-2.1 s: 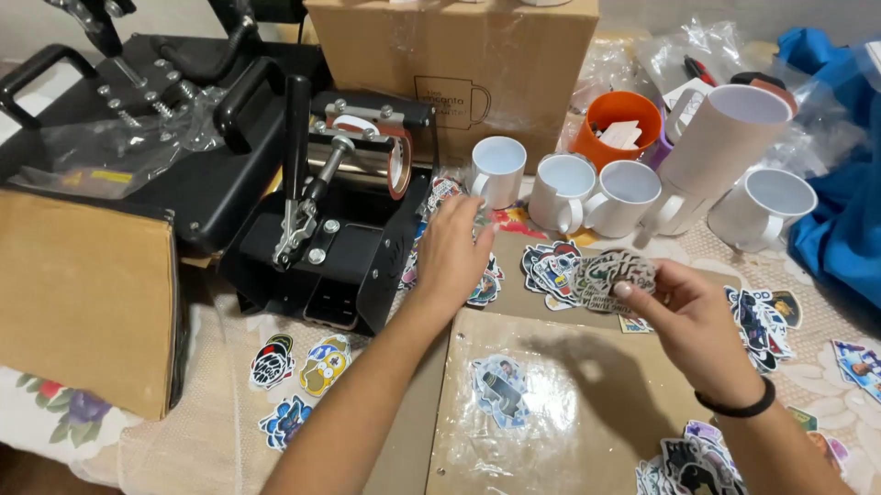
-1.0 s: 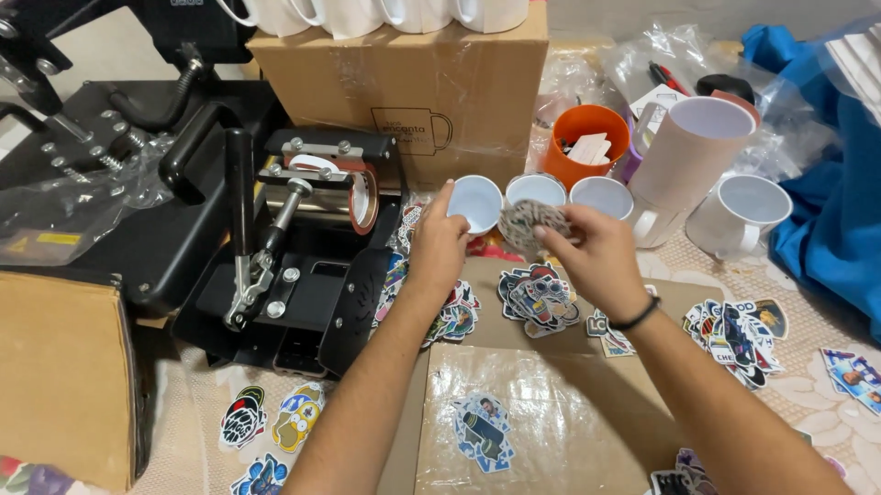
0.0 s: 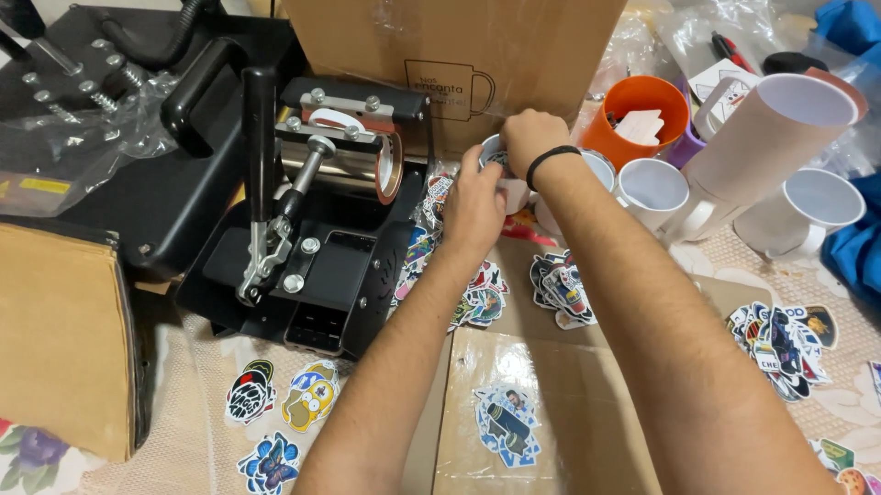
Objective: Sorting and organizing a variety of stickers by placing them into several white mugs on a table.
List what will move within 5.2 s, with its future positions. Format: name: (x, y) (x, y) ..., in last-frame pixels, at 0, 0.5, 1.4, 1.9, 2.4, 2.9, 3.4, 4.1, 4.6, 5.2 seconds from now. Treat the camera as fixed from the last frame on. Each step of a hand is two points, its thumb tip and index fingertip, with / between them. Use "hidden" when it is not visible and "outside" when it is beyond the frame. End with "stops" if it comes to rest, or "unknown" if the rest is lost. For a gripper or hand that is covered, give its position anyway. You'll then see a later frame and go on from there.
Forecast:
stack of red, white and black stickers: (560, 289) (560, 289) (583, 288) (542, 278) (517, 314) (526, 320) (549, 314) (611, 158) (620, 136) (594, 173)
white mug: (583, 201) (583, 201) (583, 201) (583, 201) (583, 201) (583, 201) (583, 201) (583, 201) (592, 203) (580, 220)
black sticker with white border: hidden hidden hidden hidden (578, 276) (596, 272) hidden hidden hidden hidden
left hand: (503, 195)/(499, 179) (556, 268)/(546, 229) (592, 297)/(576, 274) (556, 292)/(530, 250) (514, 319)/(493, 283) (513, 319)/(497, 290) (534, 314)/(524, 284) (553, 238)/(563, 212) (571, 197)/(572, 197) (567, 219)/(560, 228)
right hand: (517, 148)/(516, 146) (646, 263)/(640, 253) (608, 342)/(595, 312) (652, 321)/(655, 279) (575, 290)/(569, 247) (604, 266)/(597, 240) (540, 317)/(561, 272) (614, 151)/(639, 121) (620, 136)/(646, 107) (590, 178)/(605, 149)

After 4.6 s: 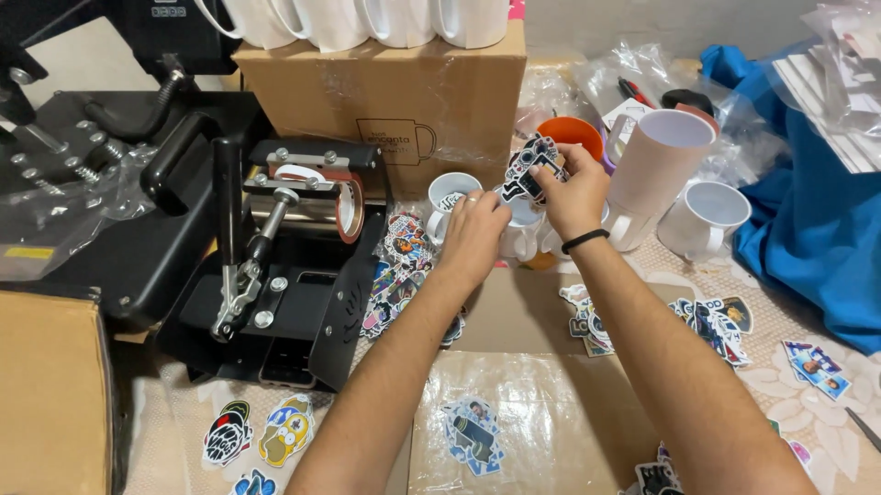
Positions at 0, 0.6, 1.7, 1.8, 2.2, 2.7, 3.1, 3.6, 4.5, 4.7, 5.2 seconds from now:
stack of red, white and black stickers: (533, 169) (513, 202) (510, 208) stops
white mug: (520, 227) (511, 243) (507, 220) stops
stack of lettered stickers: (586, 318) (586, 318) (586, 318) (595, 319) (598, 324) (595, 324) (595, 326) (598, 334) (602, 340) (601, 338) (579, 324)
white mug: (574, 226) (574, 226) (574, 226) (574, 226) (574, 226) (574, 226) (570, 225) (571, 244) (565, 229) stops
left hand: (502, 223)/(502, 224) (498, 243)/(493, 251) (545, 290)/(552, 273) (559, 295)/(556, 277) (595, 310)/(574, 291) (578, 311)/(581, 289) (585, 323)/(581, 291) (591, 339)/(579, 297) (594, 328)/(602, 313) (598, 338)/(606, 312) (571, 335)/(585, 304)
right hand: (533, 169)/(550, 144) (511, 206)/(518, 181) (600, 287)/(597, 277) (617, 332)/(614, 311) (589, 360)/(592, 327) (596, 364)/(593, 328) (583, 248)/(578, 226) (597, 271)/(588, 268) (628, 312)/(633, 287) (615, 367)/(621, 315) (592, 338)/(587, 311)

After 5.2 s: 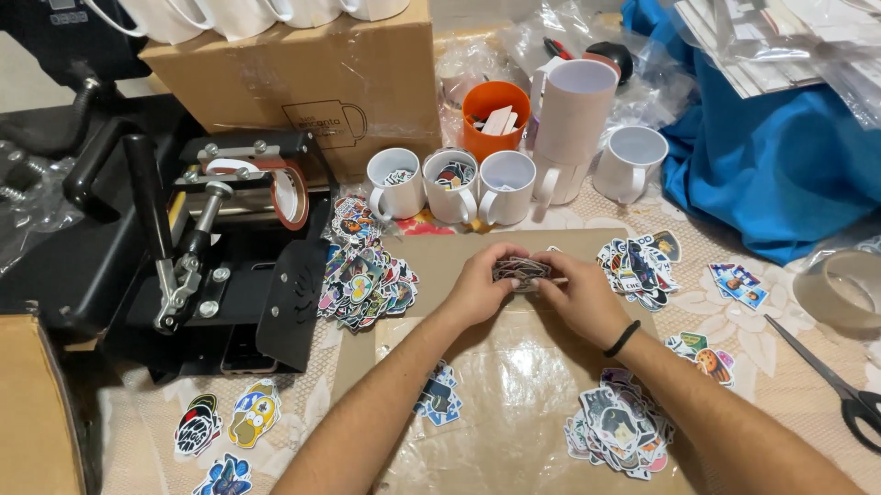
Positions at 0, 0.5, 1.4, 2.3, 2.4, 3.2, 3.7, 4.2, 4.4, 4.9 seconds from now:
stack of lettered stickers: (522, 271) (514, 229) (498, 174) (509, 173) stops
small yellow sticker: hidden (540, 264) (540, 264) (537, 261) (536, 214) hidden hidden hidden hidden hidden
stack of purple, white and black stickers: (619, 425) (619, 425) (619, 425) (619, 425) (619, 425) (619, 425) (619, 424) (627, 428) (632, 426) (516, 372)
left hand: (516, 283)/(525, 252) (499, 248)/(491, 213) (445, 273)/(444, 250) (439, 331)/(447, 317) (427, 337)/(433, 325) (427, 357)/(434, 351) (597, 394)/(575, 364) (637, 435)/(620, 417) (616, 436)/(626, 418) (517, 389)/(526, 349)
right hand: (535, 282)/(528, 258) (526, 239)/(525, 219) (509, 170)/(502, 153) (547, 251)/(552, 241) (546, 206)/(541, 196) (615, 268)/(612, 265) outside/(662, 457) outside/(652, 454) outside/(646, 453) outside/(649, 454)

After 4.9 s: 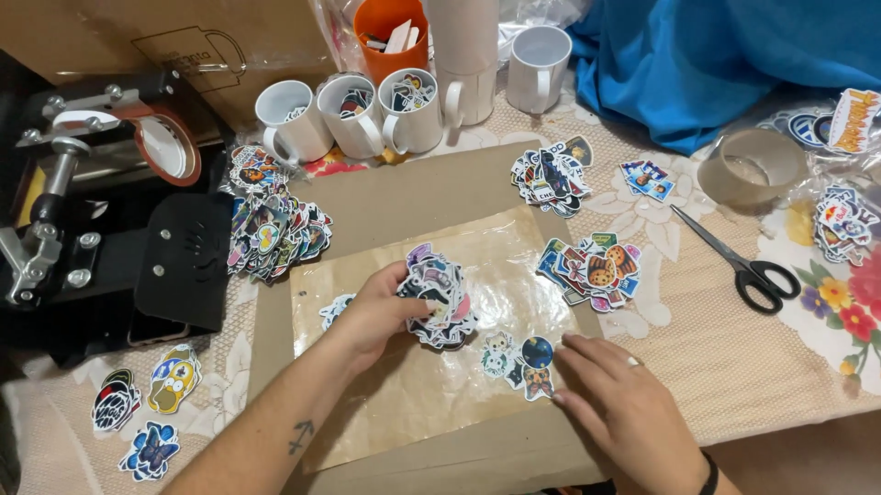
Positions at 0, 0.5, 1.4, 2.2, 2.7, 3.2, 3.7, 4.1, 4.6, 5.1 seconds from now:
stack of purple, white and black stickers: (436, 297) (424, 300) (451, 326) (455, 327) (454, 323) (459, 330) (455, 324) (459, 326) (457, 319) (460, 327)
white mug: (537, 67) (537, 67) (537, 67) (532, 68) (528, 89) (534, 64) (488, 68) stops
left hand: (431, 310)/(439, 272) (426, 312)/(424, 276) (435, 329)/(427, 278) (437, 334)/(433, 287) (437, 334)/(432, 286) (438, 338)/(433, 291) (430, 331)/(430, 288) (429, 333)/(430, 292) (423, 325)/(424, 290) (422, 323)/(422, 288)
right hand: (557, 397)/(558, 349) (494, 352)/(488, 312) (510, 114)/(520, 96) (546, 108)/(540, 115) (552, 133)/(544, 135) (548, 79)/(539, 88) (447, 20)/outside (447, 11)/outside unknown

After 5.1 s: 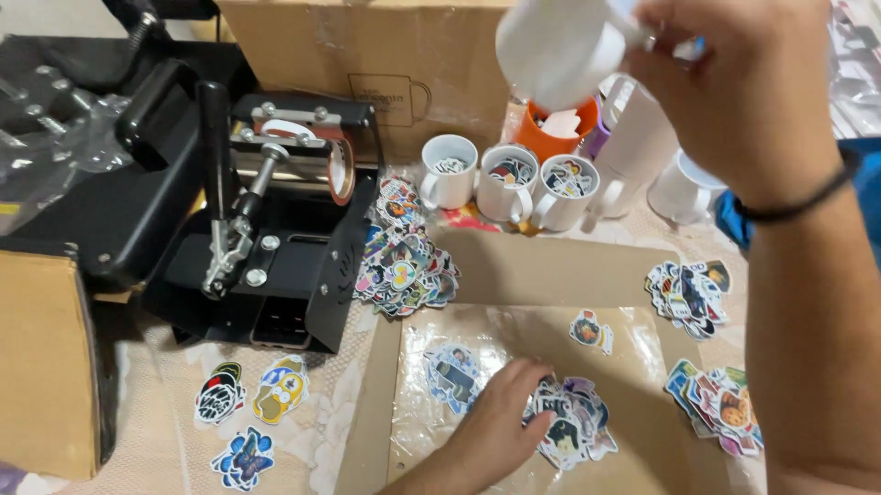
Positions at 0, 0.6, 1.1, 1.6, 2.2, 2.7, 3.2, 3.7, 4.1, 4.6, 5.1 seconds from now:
stack of purple, white and black stickers: (571, 419) (586, 426) (590, 423) (584, 429) (583, 257) (562, 285) (578, 293) stops
white mug: (562, 48) (545, 284) (550, 285) (550, 285) (548, 290) (551, 286) (568, 292) stops
round dark and orange sticker: (589, 330) (589, 330) (589, 330) (589, 330) (589, 330) (589, 330) (592, 333) (584, 335) (589, 330) (583, 332) (612, 305)
left hand: (550, 411)/(551, 372) (564, 439)/(556, 366) (566, 471)/(569, 378) (565, 466)/(564, 375) (553, 332)/(511, 258) (557, 322)/(520, 251) (546, 403)/(559, 375) (535, 404)/(547, 381) (567, 426)/(569, 404) (558, 450)/(566, 413) (559, 446)/(587, 422)
right hand: (640, 93)/(652, 86) (560, 310)/(556, 300) (580, 454)/(599, 378) (562, 446)/(559, 401) (560, 262)/(561, 226) (556, 270)/(549, 237) (585, 352)/(606, 329) (577, 341)/(584, 318) (590, 337)/(616, 323) (581, 344)/(594, 320) (607, 317)/(605, 303)

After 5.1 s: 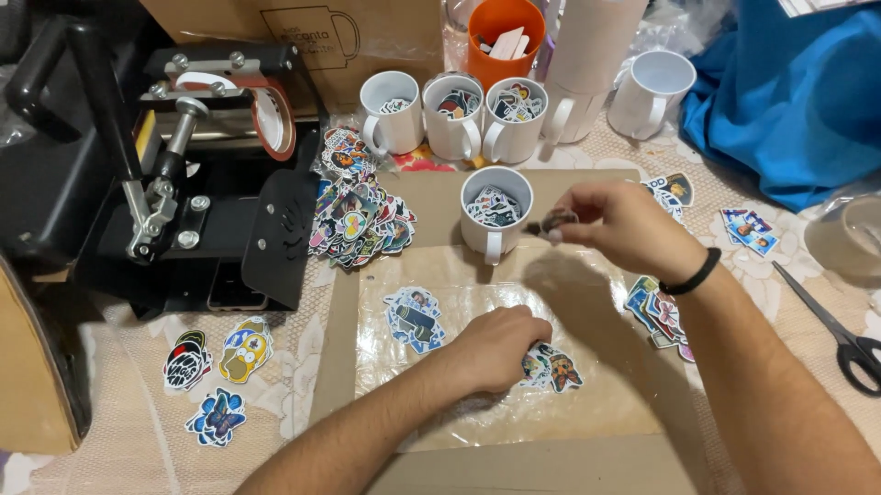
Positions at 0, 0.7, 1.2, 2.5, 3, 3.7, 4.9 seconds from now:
round dark and orange sticker: (555, 223) (514, 184) (570, 155) (537, 206) (498, 178) (521, 237) hidden
small bunch of cartoon stickers: (549, 367) (500, 281) (506, 183) hidden hidden hidden hidden
left hand: (516, 366)/(543, 342) (491, 301)/(492, 279) (490, 206)/(497, 176) (501, 245)/(502, 225) (503, 241)/(511, 208) (496, 252)/(472, 234) (479, 301)/(489, 315)
right hand: (552, 236)/(551, 222) (516, 195)/(514, 178) (562, 165)/(570, 150) (536, 208)/(540, 193) (500, 182)/(504, 163) (526, 240)/(532, 228) (509, 339)/(514, 299)

